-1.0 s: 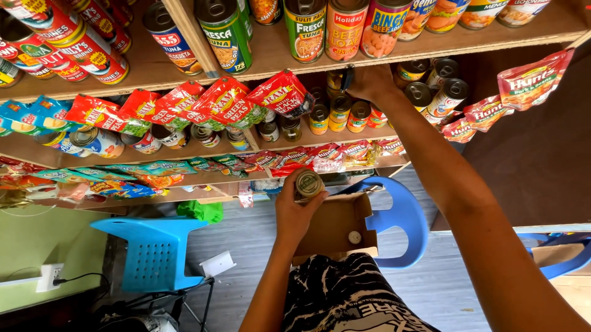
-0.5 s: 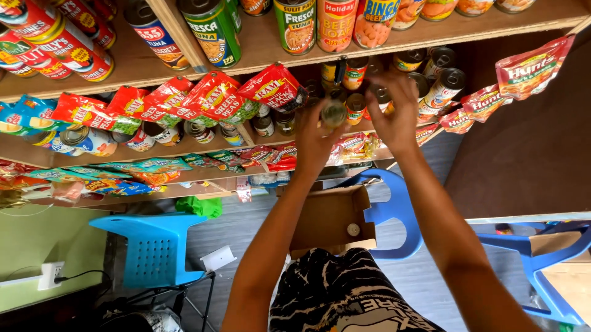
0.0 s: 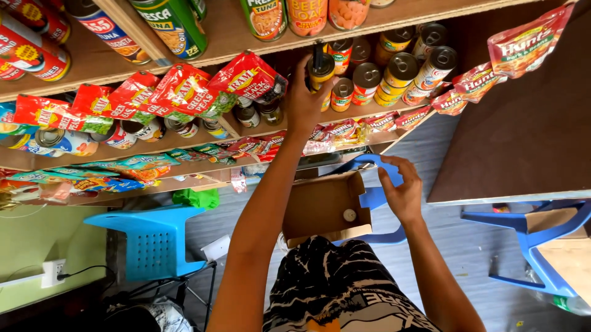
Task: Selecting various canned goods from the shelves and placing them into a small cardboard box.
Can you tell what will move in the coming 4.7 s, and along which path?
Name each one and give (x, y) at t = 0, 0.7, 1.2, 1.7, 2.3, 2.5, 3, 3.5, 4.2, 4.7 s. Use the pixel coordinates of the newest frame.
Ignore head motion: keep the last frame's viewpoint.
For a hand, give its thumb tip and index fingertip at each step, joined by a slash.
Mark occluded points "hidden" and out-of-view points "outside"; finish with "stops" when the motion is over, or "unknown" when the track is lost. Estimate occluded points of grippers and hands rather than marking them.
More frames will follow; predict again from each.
small red-and-green-label can: (349, 215) (349, 215) (351, 210) (350, 219) (339, 212) (335, 210) (329, 206) (333, 203) (368, 167) hidden
left hand: (337, 79)/(311, 55) (336, 81)/(307, 55) (333, 190)/(321, 177) (326, 226)/(322, 216) (321, 232)/(316, 223) (321, 232)/(316, 222) (343, 219)/(326, 191) (344, 219)/(324, 188) (370, 187)/(378, 149) (366, 91)/(385, 55)
right hand: (381, 170)/(384, 159) (378, 181)/(379, 173) (347, 216)/(351, 208) (344, 227)/(347, 221) (341, 223)/(344, 213) (330, 215)/(338, 204) (333, 207)/(326, 196) (336, 214)/(336, 189) (391, 169)/(368, 154) (384, 183)/(381, 168)

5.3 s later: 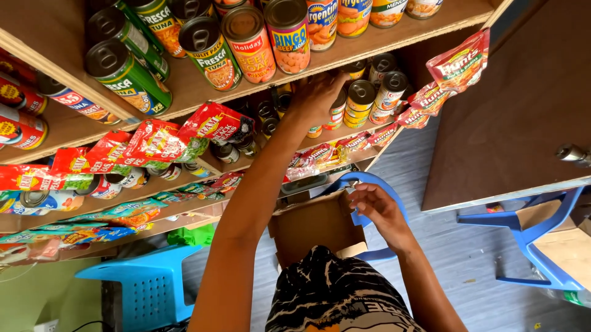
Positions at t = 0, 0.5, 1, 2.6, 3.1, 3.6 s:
left hand: (327, 109)/(346, 76) (339, 130)/(347, 93) (299, 256)/(286, 229) unknown
right hand: (359, 205)/(355, 191) (347, 209)/(343, 193) (318, 250)/(312, 211) (306, 267)/(304, 243) (320, 254)/(314, 229) (336, 259)/(329, 235)

